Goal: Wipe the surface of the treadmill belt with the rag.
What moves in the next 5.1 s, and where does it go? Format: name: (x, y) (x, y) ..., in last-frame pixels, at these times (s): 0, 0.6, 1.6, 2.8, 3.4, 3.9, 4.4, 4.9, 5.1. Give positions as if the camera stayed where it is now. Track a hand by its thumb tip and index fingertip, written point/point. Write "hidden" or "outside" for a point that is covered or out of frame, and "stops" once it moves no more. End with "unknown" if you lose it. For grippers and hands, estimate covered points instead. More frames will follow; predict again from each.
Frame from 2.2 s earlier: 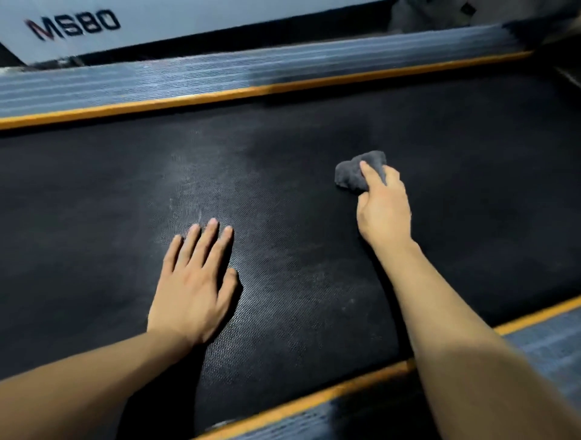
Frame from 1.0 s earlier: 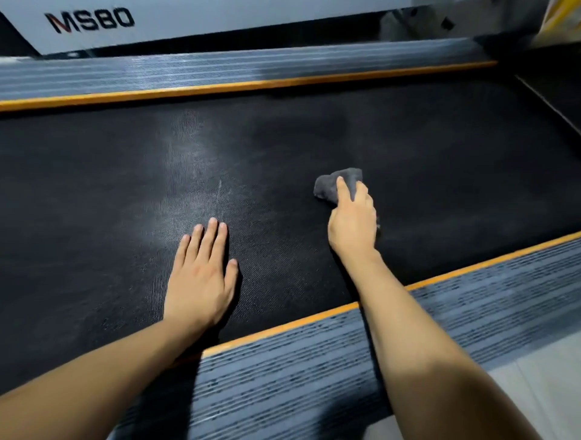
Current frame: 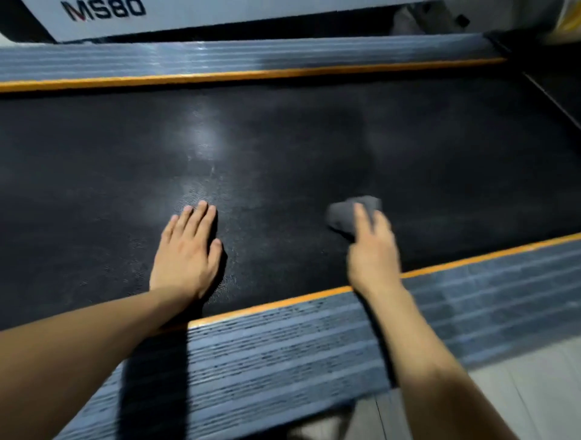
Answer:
dark gray rag: (354, 215) (249, 196) (224, 96) (204, 109) (230, 125) (253, 140) (263, 163) (200, 185) (256, 183)
left hand: (217, 239)/(210, 209) (189, 214)/(193, 186) (166, 167)/(162, 140) (164, 166)/(154, 142) (120, 235)/(114, 161) (118, 234)/(118, 159) (116, 235)/(117, 158) (121, 277)/(108, 199) (124, 279)/(108, 201)
right hand: (360, 241)/(361, 204) (256, 217)/(250, 181) (224, 107)/(228, 87) (208, 127)/(208, 107) (222, 149)/(230, 125) (255, 164)/(260, 134) (267, 192)/(268, 157) (215, 213)/(206, 180) (253, 212)/(262, 177)

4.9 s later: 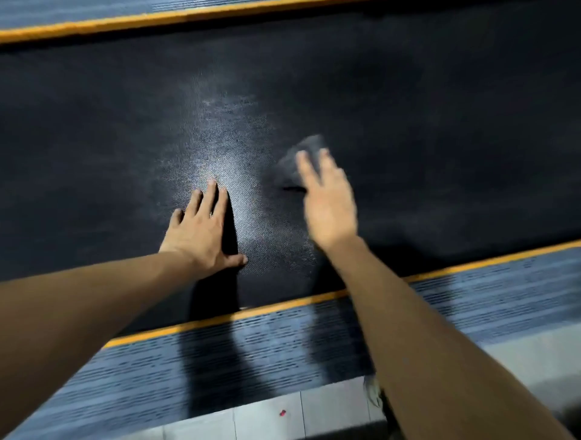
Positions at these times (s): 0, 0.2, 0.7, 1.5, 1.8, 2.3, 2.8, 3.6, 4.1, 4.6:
dark gray rag: (303, 163) (362, 162) (370, 203) (326, 231) (247, 246) (207, 117) (169, 50) (94, 86) (120, 100) (228, 101)
left hand: (253, 260)/(223, 183) (252, 260)/(222, 184) (253, 264)/(224, 185) (248, 263)/(223, 187) (211, 254)/(216, 194) (158, 193)/(156, 157) (111, 150)/(100, 117) (108, 148)/(99, 119) (108, 149)/(86, 113) (107, 249)/(76, 180)
right hand: (320, 194)/(309, 157) (358, 194)/(369, 156) (372, 237)/(379, 197) (317, 264)/(322, 222) (265, 278)/(248, 237) (220, 141)/(209, 101) (164, 75)/(170, 47) (116, 111)/(89, 75) (135, 125)/(123, 90) (227, 130)/(229, 97)

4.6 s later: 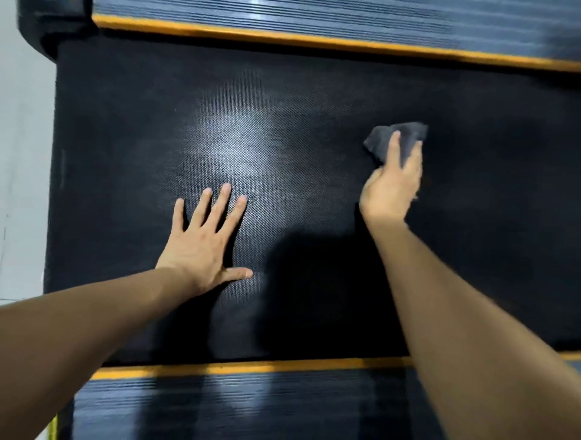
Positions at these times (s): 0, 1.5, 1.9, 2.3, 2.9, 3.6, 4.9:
dark gray rag: (396, 143) (274, 183) (309, 194) (384, 215) (390, 260) (389, 288) (249, 178)
left hand: (257, 271)/(239, 194) (258, 274)/(243, 194) (245, 312)/(233, 242) (246, 310)/(235, 242) (246, 313)/(236, 243) (233, 333)/(238, 245) (154, 247)/(156, 207)
right hand: (385, 171)/(396, 139) (292, 215)/(280, 173) (311, 226)/(313, 191) (375, 242)/(393, 211) (381, 290)/(399, 257) (380, 316)/(398, 283) (241, 199)/(254, 165)

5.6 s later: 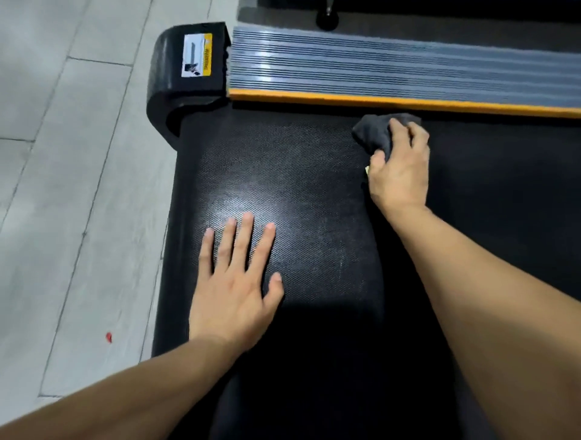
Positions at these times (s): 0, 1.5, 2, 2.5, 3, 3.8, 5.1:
dark gray rag: (383, 133) (296, 183) (406, 198) (411, 226) (286, 245) (423, 294) (470, 374)
left hand: (271, 274)/(262, 227) (274, 276)/(263, 229) (273, 279)/(259, 234) (246, 341)/(236, 287) (243, 397)/(234, 295) (239, 419)/(223, 313) outside/(220, 332)
right hand: (379, 151)/(395, 124) (307, 216)/(300, 179) (402, 225)/(409, 192) (408, 258)/(416, 219) (303, 272)/(293, 229) (423, 330)/(432, 287) (450, 407)/(471, 368)

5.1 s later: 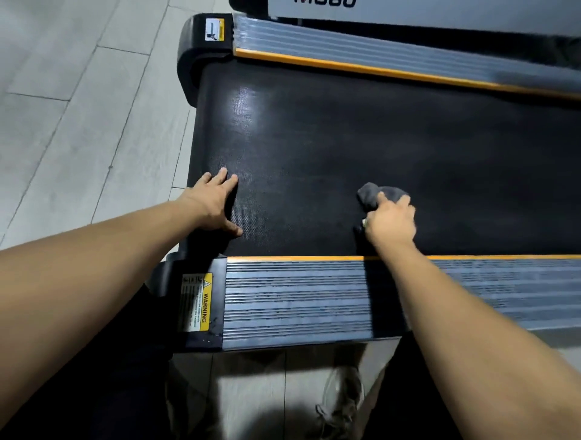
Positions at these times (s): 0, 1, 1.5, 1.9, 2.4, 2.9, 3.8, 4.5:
dark gray rag: (380, 197) (259, 71) (200, 72) (197, 94) (217, 92) (225, 88) (203, 156) (207, 165)
left hand: (243, 236)/(234, 172) (233, 152)/(232, 128) (235, 149)/(232, 123) (234, 150)/(232, 126) (234, 149)/(232, 124) (234, 148)/(233, 128) (228, 247)/(237, 181) (229, 243)/(240, 193)
right hand: (371, 217)/(382, 198) (261, 79)/(263, 66) (204, 83)/(198, 77) (212, 106)/(196, 98) (235, 105)/(217, 90) (239, 103)/(223, 88) (222, 167)/(200, 157) (225, 178)/(204, 167)

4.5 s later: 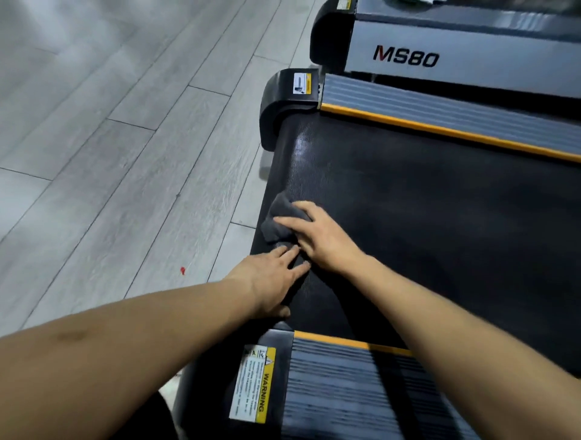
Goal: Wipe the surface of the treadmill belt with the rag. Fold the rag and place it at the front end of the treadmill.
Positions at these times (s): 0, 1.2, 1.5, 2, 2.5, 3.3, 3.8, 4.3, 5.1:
dark gray rag: (282, 220) (266, 256) (234, 273) (238, 245) (258, 183) (257, 176) (286, 130) (317, 204) (336, 293)
left hand: (294, 311)/(312, 255) (287, 331)/(282, 316) (309, 340)/(292, 303) (312, 340)/(296, 308) (294, 281)/(295, 263) (300, 270)/(320, 241) (299, 265)/(320, 240) (299, 269)/(312, 247) (333, 288)/(318, 271)
right hand: (299, 236)/(280, 221) (287, 265)/(266, 256) (242, 277)/(235, 282) (245, 250)/(240, 254) (265, 192)/(255, 192) (260, 178)/(258, 181) (294, 142)/(286, 133) (327, 223)/(316, 205) (341, 292)/(368, 256)

